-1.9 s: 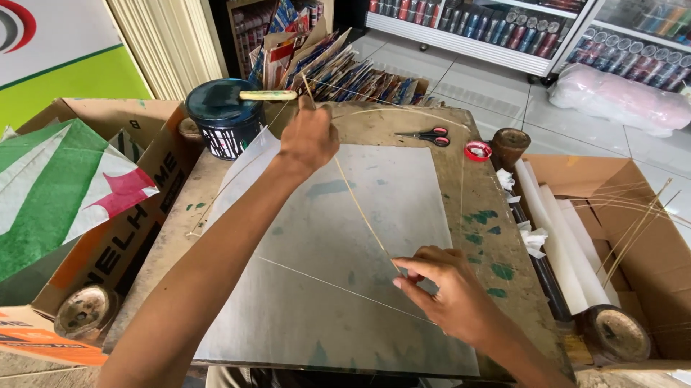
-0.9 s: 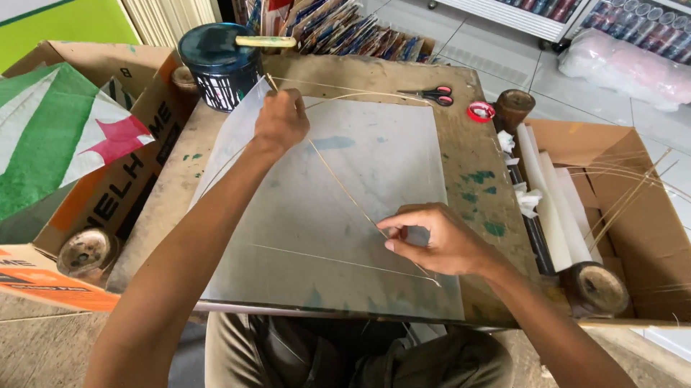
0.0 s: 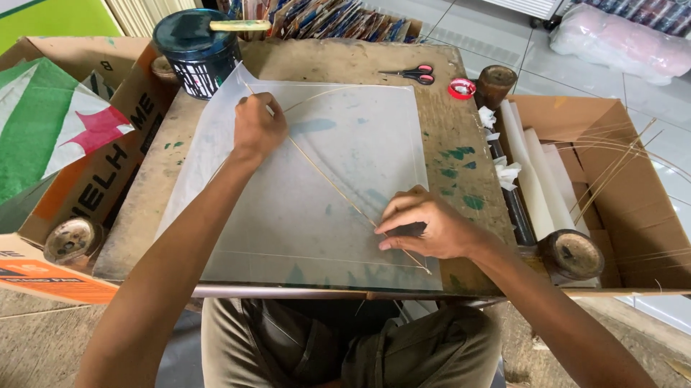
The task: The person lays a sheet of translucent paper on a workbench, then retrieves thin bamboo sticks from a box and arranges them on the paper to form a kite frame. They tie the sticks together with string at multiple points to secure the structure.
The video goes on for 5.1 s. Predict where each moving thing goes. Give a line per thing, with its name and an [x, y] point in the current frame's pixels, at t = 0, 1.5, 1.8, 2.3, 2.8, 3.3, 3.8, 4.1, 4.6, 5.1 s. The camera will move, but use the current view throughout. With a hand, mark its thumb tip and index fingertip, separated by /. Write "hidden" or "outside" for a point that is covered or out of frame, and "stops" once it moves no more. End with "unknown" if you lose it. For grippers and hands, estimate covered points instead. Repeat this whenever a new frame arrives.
left hand: [273, 115]/[277, 116] [276, 115]/[283, 116] [270, 113]/[280, 114] [272, 115]/[280, 118] [275, 123]/[283, 124] [276, 125]/[283, 124] [276, 126]/[283, 125] [276, 127]/[283, 126] [279, 131]/[281, 128] [287, 131]/[282, 131]
right hand: [380, 245]/[376, 237] [385, 252]/[386, 247] [396, 249]/[388, 248] [400, 250]/[388, 249] [403, 254]/[387, 249] [404, 256]/[387, 250] [404, 258]/[397, 253] [408, 264]/[399, 254] [410, 265]/[390, 250] [410, 267]/[383, 250]

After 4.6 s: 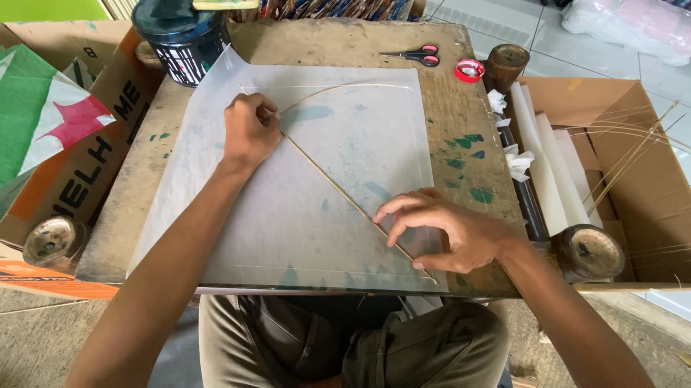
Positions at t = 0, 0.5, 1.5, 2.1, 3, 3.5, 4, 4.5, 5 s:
bamboo and string kite frame: [330, 180] [330, 179] [331, 180] [332, 180] [328, 177] [326, 176] [326, 175] [322, 171] [320, 165]
left hand: [272, 119]/[274, 115] [281, 118]/[275, 118] [282, 123]/[266, 119] [301, 132]/[270, 120] [281, 130]/[256, 110] [272, 119]/[259, 127] [276, 118]/[257, 116] [265, 124]/[254, 111] [260, 118]/[251, 106]
right hand: [413, 265]/[391, 249] [413, 267]/[383, 249] [417, 266]/[376, 247] [419, 267]/[378, 246] [418, 262]/[382, 244] [399, 243]/[379, 226] [390, 223]/[372, 214] [377, 213]/[369, 211] [371, 209]/[359, 202]

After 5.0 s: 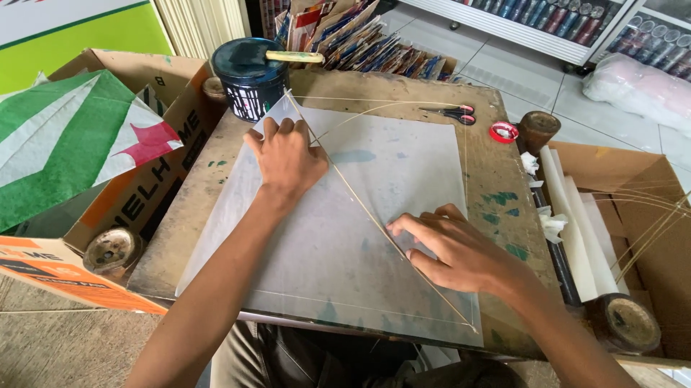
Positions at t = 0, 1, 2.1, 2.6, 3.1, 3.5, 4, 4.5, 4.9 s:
bamboo and string kite frame: [363, 205] [387, 159] [397, 151] [402, 150] [405, 149] [411, 148] [401, 153] [397, 144] [386, 144]
left hand: [310, 156]/[304, 145] [321, 64]/[316, 73] [408, 128]/[362, 48] [412, 127]/[380, 42] [410, 89]/[374, 9] [288, 2]/[304, 29] [397, 79]/[395, 82] [395, 55]/[396, 67] [389, 61]/[387, 67]
right hand: [412, 253]/[399, 244] [404, 210]/[413, 192] [407, 202]/[413, 181] [412, 203]/[416, 182] [411, 201]/[417, 182] [414, 198]/[421, 181] [407, 200]/[414, 175] [400, 188]/[406, 169] [391, 188]/[395, 170]

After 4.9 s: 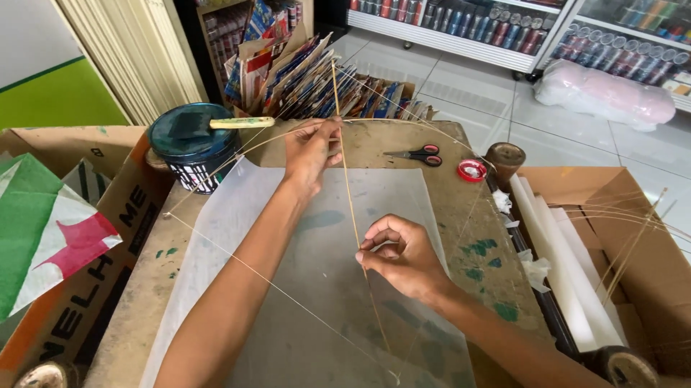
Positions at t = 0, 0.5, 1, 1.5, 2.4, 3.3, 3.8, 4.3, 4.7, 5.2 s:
bamboo and string kite frame: [352, 210] [347, 215] [357, 235] [374, 238] [376, 240] stops
left hand: [343, 120]/[343, 125] [342, 121]/[343, 126] [359, 141]/[358, 147] [373, 159]/[372, 165] [365, 163]/[371, 165] stops
right hand: [364, 261]/[365, 239] [354, 258]/[363, 242] [500, 145]/[481, 136] [490, 168]/[470, 164] [498, 161]/[477, 151] [401, 170]/[376, 158] [398, 172]/[374, 155] [397, 161]/[372, 142] [396, 141]/[375, 114] [402, 163]/[374, 151]

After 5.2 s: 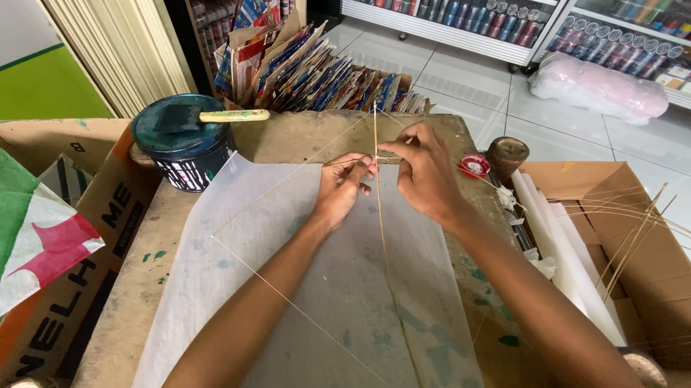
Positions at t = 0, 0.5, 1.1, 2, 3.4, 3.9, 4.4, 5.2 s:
right hand: [407, 160]/[378, 148] [402, 159]/[377, 139] [404, 175]/[379, 161] [411, 159]/[387, 140] [408, 177]/[383, 163] [408, 178]/[386, 167] [405, 185]/[380, 177] [406, 186]/[382, 174]

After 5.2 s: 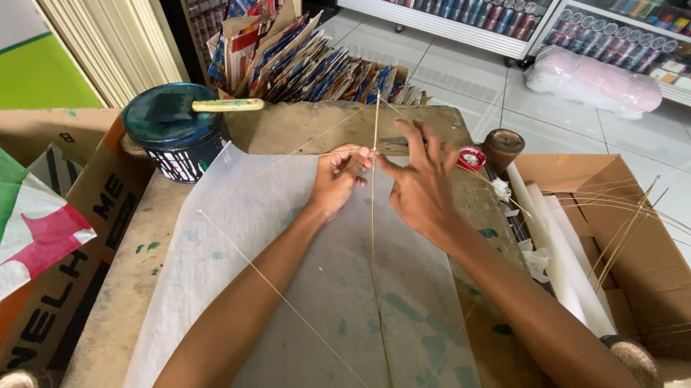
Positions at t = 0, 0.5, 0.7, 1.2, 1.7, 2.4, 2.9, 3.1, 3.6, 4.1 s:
right hand: [402, 177]/[378, 164] [400, 196]/[375, 192] [404, 190]/[377, 173] [499, 145]/[479, 141] [489, 162]/[471, 154] [487, 152]/[458, 139] [405, 208]/[374, 202] [402, 209]/[372, 202] [401, 203]/[368, 187] [402, 209]/[370, 193]

